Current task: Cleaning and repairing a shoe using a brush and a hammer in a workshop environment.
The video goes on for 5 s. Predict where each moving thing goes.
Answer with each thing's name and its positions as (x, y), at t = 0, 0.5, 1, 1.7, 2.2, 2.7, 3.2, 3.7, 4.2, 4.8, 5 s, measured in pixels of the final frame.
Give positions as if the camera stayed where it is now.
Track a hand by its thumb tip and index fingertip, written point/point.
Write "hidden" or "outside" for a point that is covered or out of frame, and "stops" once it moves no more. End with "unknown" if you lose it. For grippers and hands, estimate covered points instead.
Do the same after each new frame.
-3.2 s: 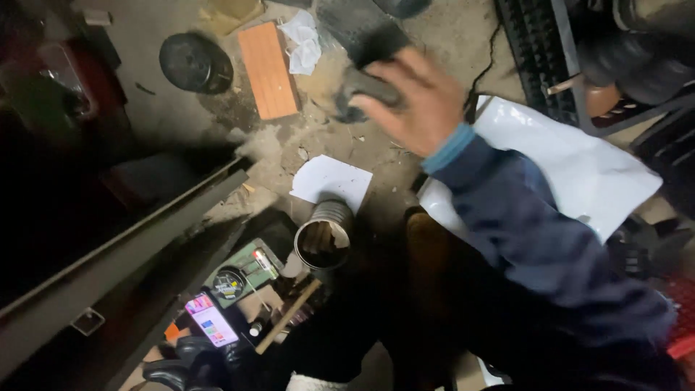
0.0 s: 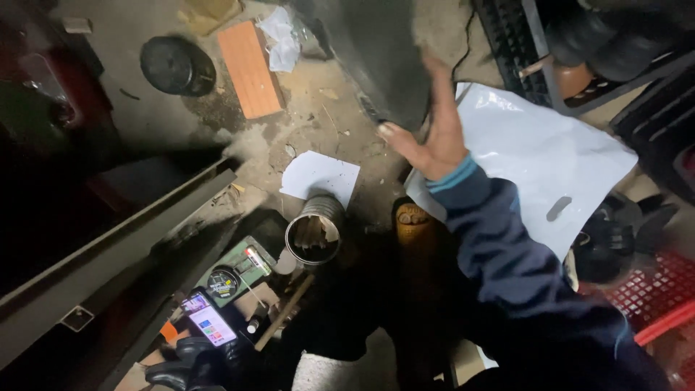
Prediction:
dark grey lace-up shoe: (380, 63) (395, 117) (441, 117) (617, 313) (645, 329) (624, 294) (617, 317) (566, 273) (537, 259) (544, 255) (496, 274)
yellow wooden shoe brush: hidden hidden (284, 386) outside (563, 339) (478, 242) (437, 222) (416, 206) (473, 262) (437, 248) (496, 293)
right hand: (384, 123)/(416, 51) (380, 147)/(424, 106) (435, 148)/(469, 108) outside (604, 354)/outside (589, 329)/(693, 275) (643, 374)/outside (584, 312)/(631, 253) (552, 294)/(586, 233) (560, 296)/(590, 223) (497, 315)/(560, 253)

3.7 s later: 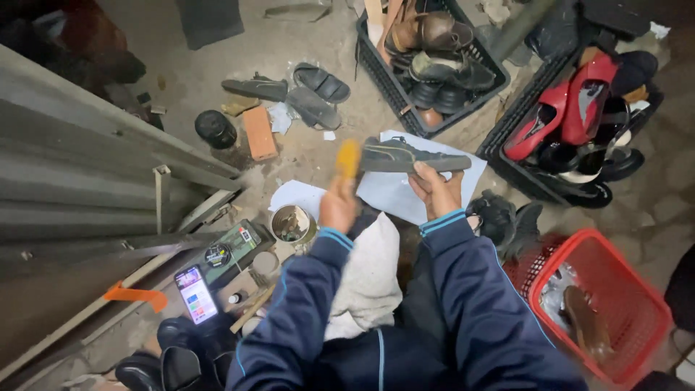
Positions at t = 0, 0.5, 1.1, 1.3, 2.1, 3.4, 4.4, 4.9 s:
dark grey lace-up shoe: (413, 159) (404, 163) (407, 161) (382, 166) (372, 176) (382, 181) (376, 214) (375, 218)
yellow wooden shoe brush: (347, 163) (374, 172) (353, 163) (385, 179) (398, 188) (388, 178) (332, 196) (346, 215)
left hand: (352, 180)/(343, 177) (371, 198)/(365, 193) (356, 184)/(350, 180) (379, 204)/(376, 182) (387, 219)/(386, 197) (377, 207)/(378, 183) (322, 215)/(320, 209) (341, 234)/(340, 219)
right hand: (415, 161)/(446, 154) (406, 165)/(430, 156) (411, 167)/(430, 150) (388, 192)/(409, 151) (383, 197)/(392, 160) (393, 199)/(403, 156) (390, 233)/(390, 202) (389, 236)/(388, 207)

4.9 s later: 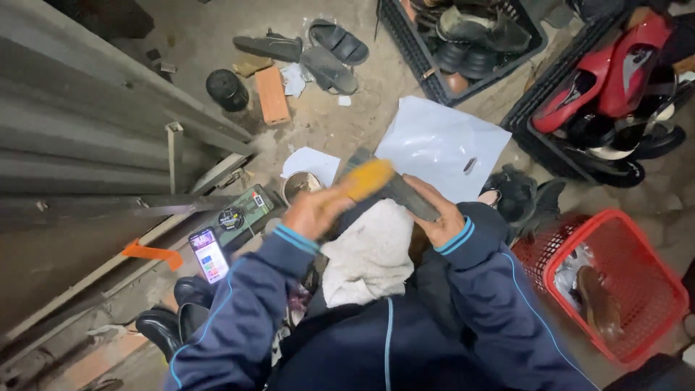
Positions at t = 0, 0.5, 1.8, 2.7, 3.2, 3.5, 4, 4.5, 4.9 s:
dark grey lace-up shoe: (393, 187) (392, 187) (419, 169) (423, 179) (379, 197) (366, 221) (357, 226) (367, 207) (377, 202)
yellow wooden shoe brush: (363, 182) (353, 179) (321, 157) (375, 143) (403, 148) (382, 152) (372, 157) (375, 145) (301, 190)
left hand: (357, 201)/(356, 186) (345, 196)/(346, 187) (337, 181)/(331, 178) (400, 182)/(393, 178) (372, 177)/(372, 167) (356, 182)/(356, 179) (355, 177)/(355, 164) (361, 168)/(367, 144) (314, 207)/(317, 209)
right hand: (407, 206)/(407, 176) (406, 209)/(405, 180) (450, 190)/(466, 150) (452, 185)/(457, 158) (391, 201)/(397, 179) (362, 213)/(369, 182) (373, 213)/(375, 192) (386, 214)/(393, 199) (400, 205)/(395, 202)

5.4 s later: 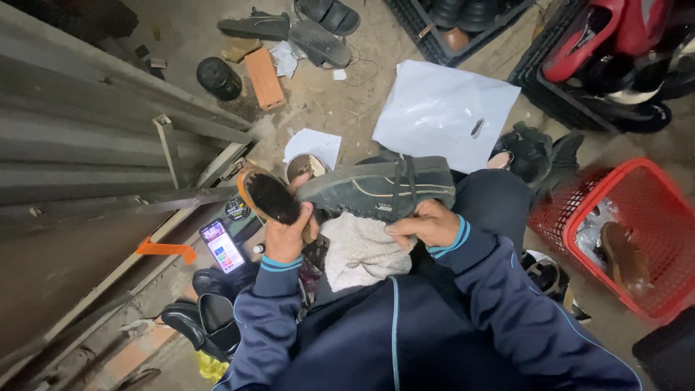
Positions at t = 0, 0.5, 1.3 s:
dark grey lace-up shoe: (377, 189) (360, 176) (353, 161)
yellow wooden shoe brush: (270, 199) (253, 171) (246, 130)
left hand: (307, 203)/(302, 174) (282, 189)/(284, 181) (292, 141)/(299, 135)
right hand: (393, 230)/(403, 241) (364, 215)/(356, 220) (383, 187)/(382, 216)

